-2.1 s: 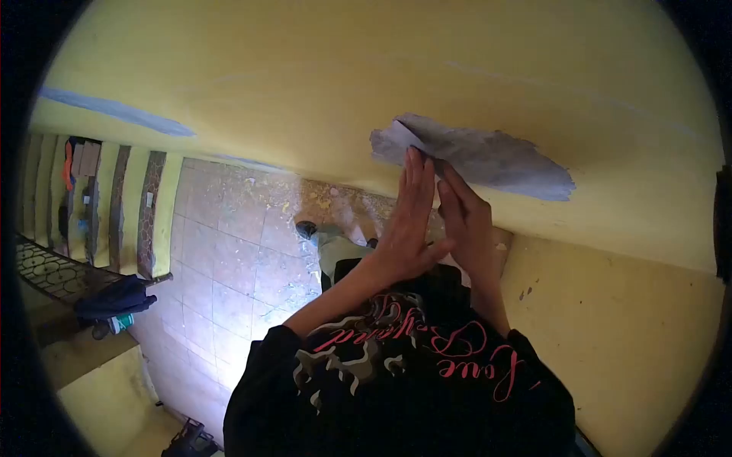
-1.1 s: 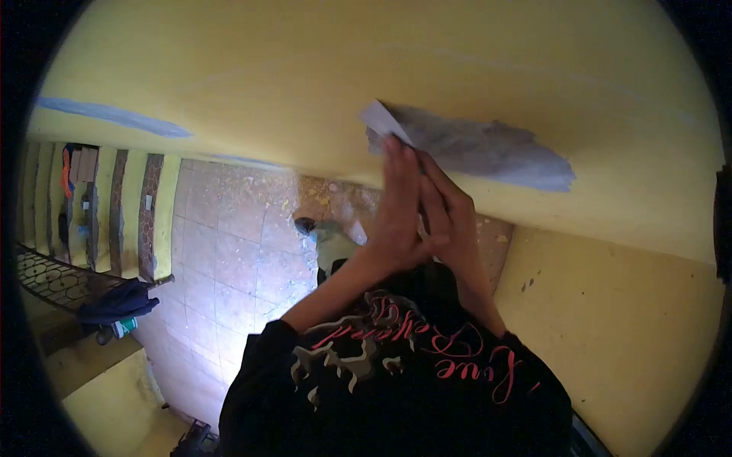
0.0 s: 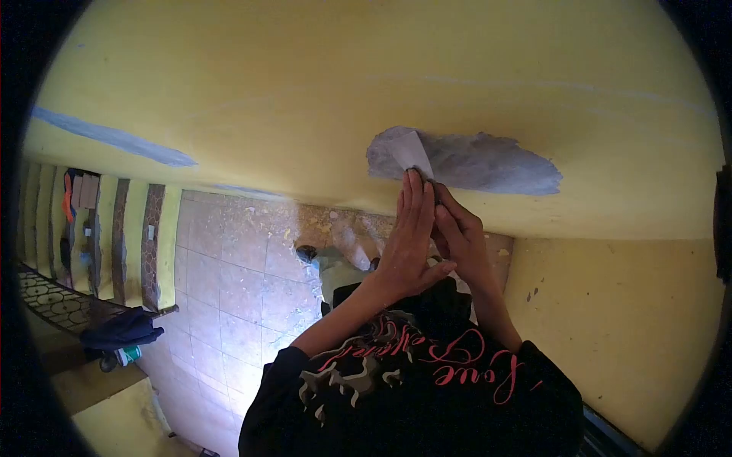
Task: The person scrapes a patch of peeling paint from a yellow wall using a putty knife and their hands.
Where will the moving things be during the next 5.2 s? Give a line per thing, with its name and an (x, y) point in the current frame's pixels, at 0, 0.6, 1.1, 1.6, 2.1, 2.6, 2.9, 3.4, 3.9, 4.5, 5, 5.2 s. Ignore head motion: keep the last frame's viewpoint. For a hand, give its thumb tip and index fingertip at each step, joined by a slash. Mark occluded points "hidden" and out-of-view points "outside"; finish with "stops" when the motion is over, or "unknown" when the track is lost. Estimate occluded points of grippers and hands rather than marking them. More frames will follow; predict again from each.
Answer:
metal putty knife: (430, 179) (418, 165) (441, 188) (423, 188) (421, 179) (413, 177) (425, 185) (410, 186) (375, 179) (421, 181) (405, 168) (428, 179)
right hand: (438, 205)/(429, 183) (429, 191)/(420, 171) (448, 217)/(442, 194) (450, 216)/(438, 202) (442, 205)/(433, 191) (436, 199)/(427, 186) (452, 214)/(446, 200) (441, 219)/(436, 205) (396, 199)/(391, 184) (432, 223)/(430, 202) (420, 203)/(416, 180) (438, 210)/(439, 194)

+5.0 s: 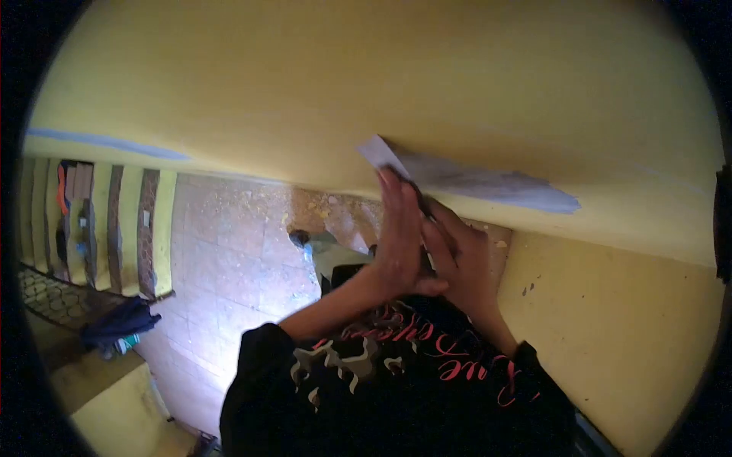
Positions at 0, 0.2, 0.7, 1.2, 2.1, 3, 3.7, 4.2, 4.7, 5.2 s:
metal putty knife: (414, 187) (438, 195) (427, 196) (488, 239) (542, 265) (425, 192) (421, 196) (443, 202) (429, 202) (427, 196)
left hand: (449, 289)/(399, 186) (464, 291)/(436, 198) (454, 290)/(425, 198) (461, 233)/(427, 175) (383, 183)/(365, 177) unknown
right hand: (429, 228)/(425, 200) (446, 232)/(447, 211) (433, 227)/(431, 211) (497, 278)/(496, 252) (549, 287)/(549, 268) (451, 225)/(446, 196) (432, 226)/(427, 201) (451, 219)/(447, 208) (433, 215)/(430, 216) (439, 216)/(435, 214)

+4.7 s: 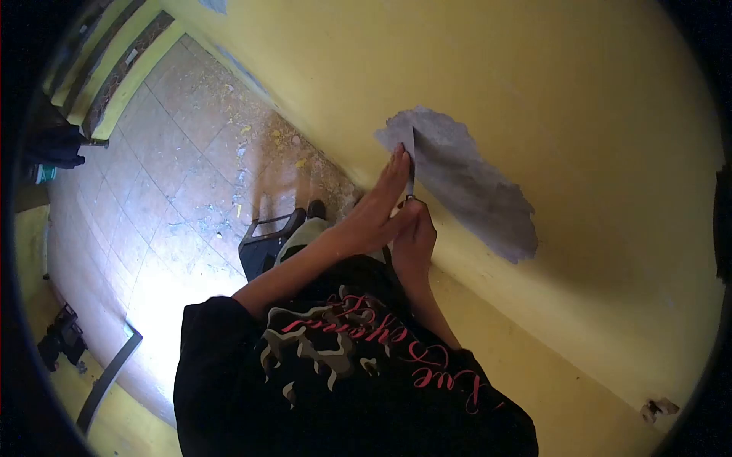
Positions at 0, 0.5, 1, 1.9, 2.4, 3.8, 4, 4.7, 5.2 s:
metal putty knife: (411, 185) (416, 178) (421, 170) (418, 158) (415, 161) (431, 161) (430, 180) (438, 173) (435, 185)
left hand: (413, 197)/(403, 146) (422, 203)/(406, 141) (424, 198)/(409, 133) (420, 189)/(408, 123) (422, 190)/(410, 122) (429, 191)/(421, 112) (428, 208)/(421, 126) (438, 216)/(433, 135) (440, 204)/(443, 129)
right hand: (406, 198)/(401, 198) (414, 200)/(409, 198) (418, 191)/(413, 188) (425, 192)/(418, 188) (423, 193)/(415, 190) (422, 182)/(418, 178) (424, 214)/(419, 207) (443, 204)/(432, 201) (426, 208)/(423, 200)

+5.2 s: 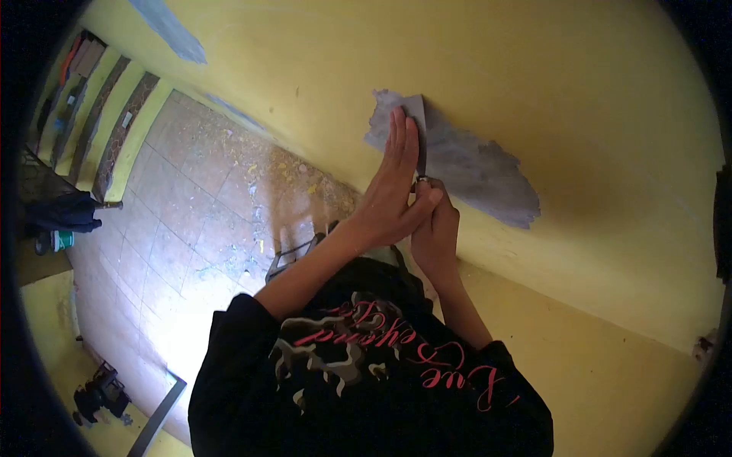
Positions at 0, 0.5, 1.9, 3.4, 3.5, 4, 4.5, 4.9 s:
metal putty knife: (422, 162) (416, 152) (410, 158) (412, 197) (421, 211) (436, 233) (400, 182) (398, 177)
right hand: (420, 186)/(418, 181) (412, 172)/(412, 166) (387, 178)/(387, 167) (417, 207)/(401, 222) (427, 220)/(414, 240) (436, 244)/(428, 255) (404, 198)/(398, 199) (405, 190)/(400, 198)

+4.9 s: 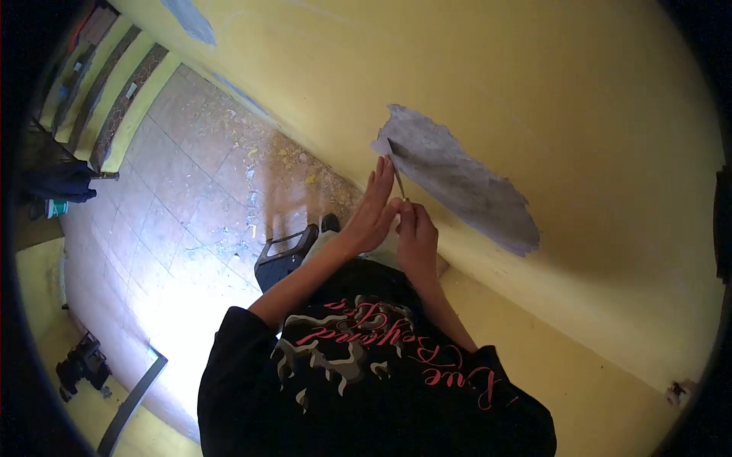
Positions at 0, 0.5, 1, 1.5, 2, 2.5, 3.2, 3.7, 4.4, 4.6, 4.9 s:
metal putty knife: (400, 189) (398, 180) (391, 173) (392, 164) (401, 164) (406, 173) (411, 177) (413, 180) (402, 173) stops
left hand: (396, 198)/(383, 158) (398, 191)/(384, 158) (402, 189)/(380, 157) (400, 180)/(376, 152) (412, 179)/(383, 141) (422, 189)/(391, 144) (413, 196)/(394, 141) (417, 201)/(400, 146) (413, 196)/(385, 140) (406, 195)/(383, 144) (405, 192)/(382, 142)
right hand: (406, 204)/(400, 210) (409, 197)/(406, 197) (395, 198)/(394, 178) (400, 194)/(398, 176) (410, 199)/(408, 181) (416, 203)/(411, 180) (414, 205)/(414, 177) (416, 209)/(415, 181) (406, 197)/(406, 172) stops

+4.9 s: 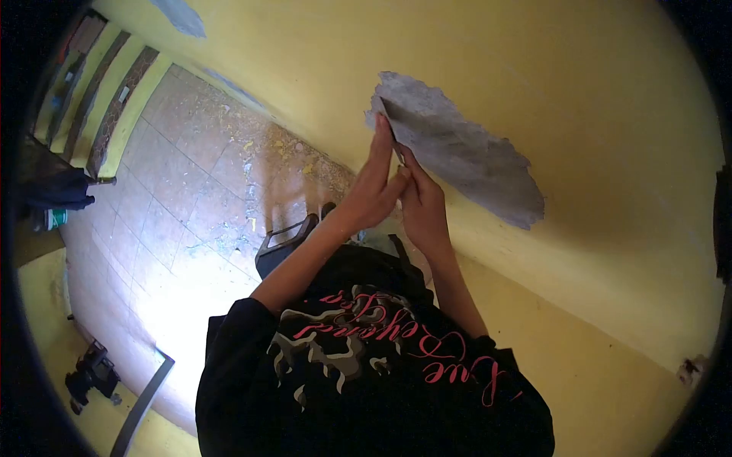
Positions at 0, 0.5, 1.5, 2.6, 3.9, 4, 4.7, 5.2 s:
metal putty knife: (396, 147) (388, 142) (387, 140) (389, 130) (408, 141) (402, 133) (407, 140) (397, 131)
left hand: (403, 165)/(377, 116) (402, 171)/(383, 121) (399, 179)/(379, 133) (395, 180)/(383, 120) (416, 195)/(396, 118) (413, 185)/(392, 111) (413, 181)/(392, 108) (399, 177)/(378, 103)
right hand: (400, 173)/(398, 147) (398, 173)/(398, 147) (385, 167)/(391, 138) (388, 166)/(394, 131) (406, 180)/(416, 139) (402, 171)/(409, 131) (411, 176)/(415, 139) (395, 174)/(402, 131)

